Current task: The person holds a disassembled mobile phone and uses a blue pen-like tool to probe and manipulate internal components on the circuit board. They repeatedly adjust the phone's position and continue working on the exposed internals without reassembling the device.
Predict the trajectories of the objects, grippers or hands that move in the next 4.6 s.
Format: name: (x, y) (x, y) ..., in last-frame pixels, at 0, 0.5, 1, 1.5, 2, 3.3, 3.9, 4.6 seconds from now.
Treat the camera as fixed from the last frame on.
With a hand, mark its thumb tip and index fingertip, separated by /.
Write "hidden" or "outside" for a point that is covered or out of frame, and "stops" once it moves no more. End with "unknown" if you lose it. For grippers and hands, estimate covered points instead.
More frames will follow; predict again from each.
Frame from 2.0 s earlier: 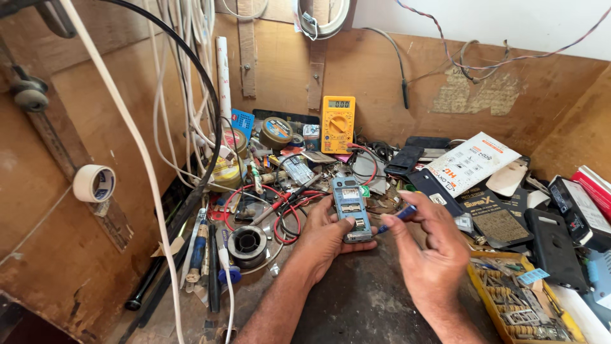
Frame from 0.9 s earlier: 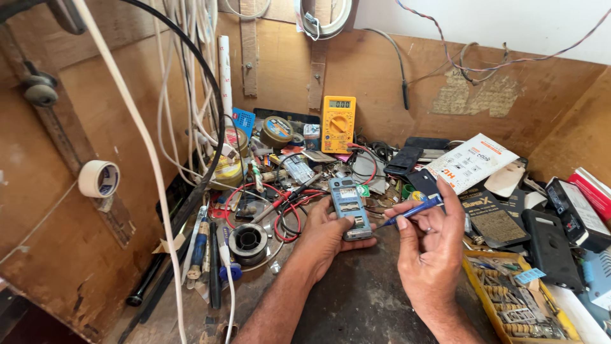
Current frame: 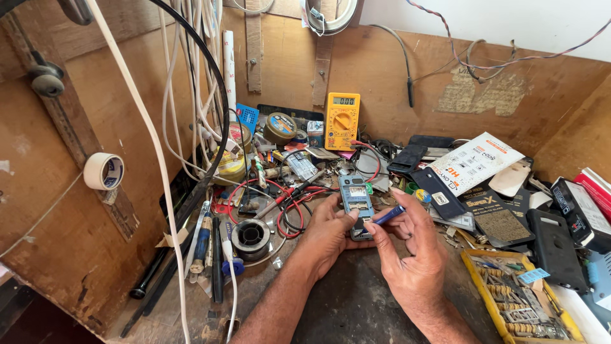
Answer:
light blue mobile phone: (357, 205) (357, 205) (358, 205) (358, 205) (357, 205) (366, 192) (384, 198) (357, 193)
blue precision screwdriver: (385, 217) (383, 214) (386, 217) (388, 217) (387, 214) (451, 209) (450, 210) (431, 214)
left hand: (358, 211)/(363, 197) (358, 211)/(362, 195) (357, 210)/(361, 195) (358, 211)/(362, 195) (358, 212)/(362, 195) (371, 202)/(357, 172) (388, 222)/(380, 197) (363, 200)/(368, 192)
right hand: (372, 226)/(396, 189) (369, 228)/(393, 189) (379, 222)/(398, 188) (383, 224)/(405, 183) (371, 228)/(400, 187) (443, 211)/(487, 183) (444, 212)/(483, 187) (429, 214)/(461, 186)

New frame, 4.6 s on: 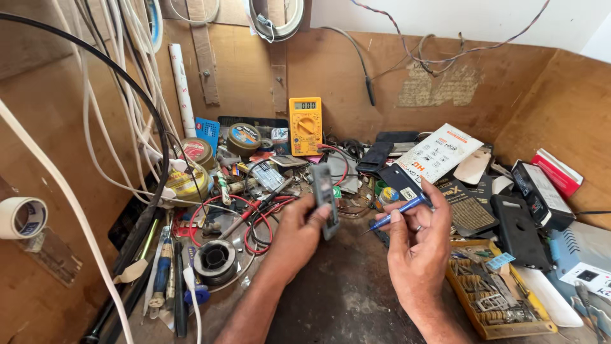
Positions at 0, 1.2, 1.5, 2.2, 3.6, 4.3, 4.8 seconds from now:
light blue mobile phone: (325, 199) (325, 213) (325, 213) (328, 213) (310, 204) (330, 207) (328, 210)
blue precision screwdriver: (396, 213) (381, 213) (375, 214) (375, 218) (355, 233) (383, 248) (379, 253)
left hand: (331, 206)/(336, 196) (319, 213)/(325, 198) (320, 214)/(325, 197) (319, 209)/(326, 195) (293, 197)/(312, 191) (333, 204)/(310, 178) (335, 206)/(311, 179)
right hand: (395, 213)/(422, 183) (367, 222)/(398, 183) (365, 226)/(385, 181) (365, 221)/(379, 192) (344, 246)/(359, 240) (357, 232)/(357, 219) (352, 239)/(351, 225)

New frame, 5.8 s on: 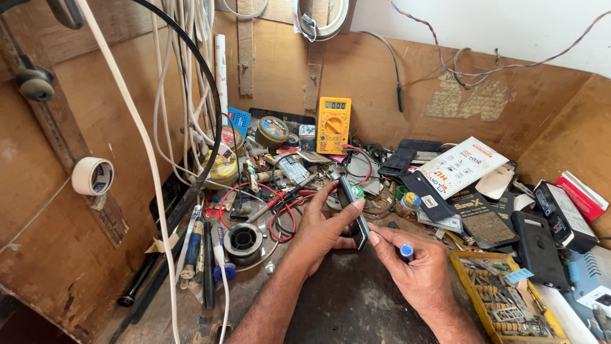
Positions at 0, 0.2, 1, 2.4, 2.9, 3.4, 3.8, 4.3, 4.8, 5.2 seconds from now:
light blue mobile phone: (352, 212) (352, 212) (351, 212) (357, 216) (357, 216) (348, 209) (349, 209) (349, 208) (352, 210) (344, 187)
blue precision screwdriver: (407, 251) (406, 251) (407, 247) (400, 220) (402, 221) (410, 213) (419, 219) (474, 254) (470, 253) (458, 251)
left hand: (359, 203)/(337, 184) (359, 205)/(337, 185) (360, 206)/(336, 181) (358, 200)/(352, 175) (361, 204)/(351, 175) (349, 200)/(331, 174) (356, 205)/(337, 174) (356, 205)/(338, 173) (357, 206)/(337, 174) (353, 212)/(335, 169)
right hand: (375, 239)/(373, 225) (374, 239)/(374, 227) (371, 241)/(366, 230) (374, 223)/(375, 241) (370, 212)/(375, 238) (398, 211)/(395, 209) (415, 232)/(408, 226) (472, 259)/(477, 248) (445, 236)/(452, 231) (314, 228)/(317, 216)

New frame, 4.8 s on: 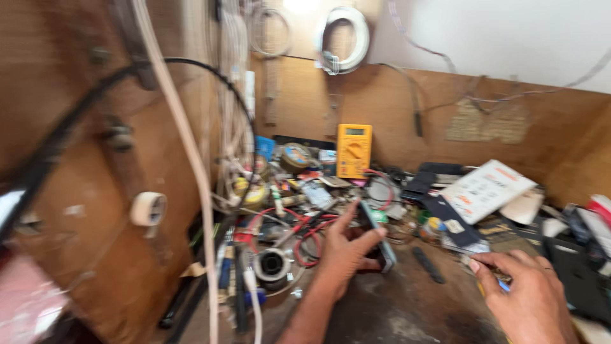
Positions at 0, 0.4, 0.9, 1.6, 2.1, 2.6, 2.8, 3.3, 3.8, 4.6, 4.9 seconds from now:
light blue mobile phone: (375, 235) (366, 212) (375, 236) (375, 236) (375, 236) (375, 236) (375, 236) (372, 220) (375, 236) stops
metal tweezers: hidden hidden hidden hidden hidden hidden hidden (284, 254) (418, 281) (453, 275) (464, 274)
right hand: (472, 263)/(479, 258) (340, 255)/(342, 243) (252, 253)/(242, 245) (260, 271)/(241, 264) (230, 271)/(236, 268) (218, 271)/(233, 270) (220, 270)/(233, 269) (313, 262)/(313, 250) (436, 277)/(433, 266) (531, 257)/(525, 258) (491, 261)/(466, 267)

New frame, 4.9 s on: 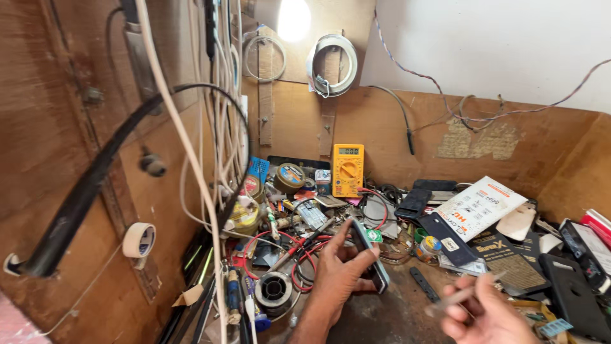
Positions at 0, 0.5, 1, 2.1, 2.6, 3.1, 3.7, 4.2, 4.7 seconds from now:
metal tweezers: (463, 293) (424, 273) (447, 286) (443, 289) (458, 291) (495, 303) (465, 271) (457, 286) (433, 266)
right hand: (489, 279)/(464, 286) (406, 281)/(408, 279) (414, 281)/(413, 278) (413, 282)/(410, 282) (430, 278)/(428, 276) (467, 287)/(475, 288) (435, 287)/(434, 287) (435, 278)/(425, 273) (422, 279)/(413, 273)

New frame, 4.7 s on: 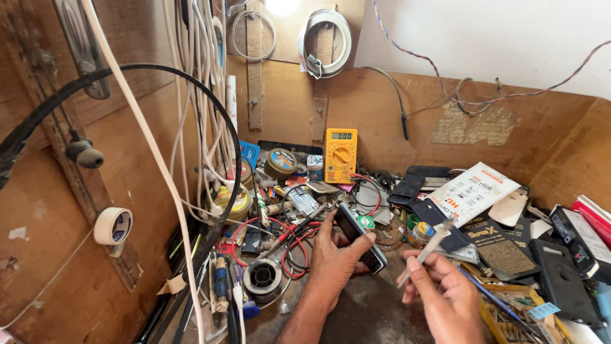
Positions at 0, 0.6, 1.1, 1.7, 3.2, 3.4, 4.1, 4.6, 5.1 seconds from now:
metal tweezers: (425, 252) (425, 256) (436, 258) (442, 273) (436, 282) (438, 279) (474, 265) stops
right hand: (414, 265)/(405, 259) (437, 276)/(442, 270) (416, 266)/(420, 269) (410, 265)/(410, 266) (405, 269)/(407, 271) (411, 267)/(414, 272) (480, 262)/(501, 258) (396, 272)/(390, 257) (395, 274)/(390, 258)

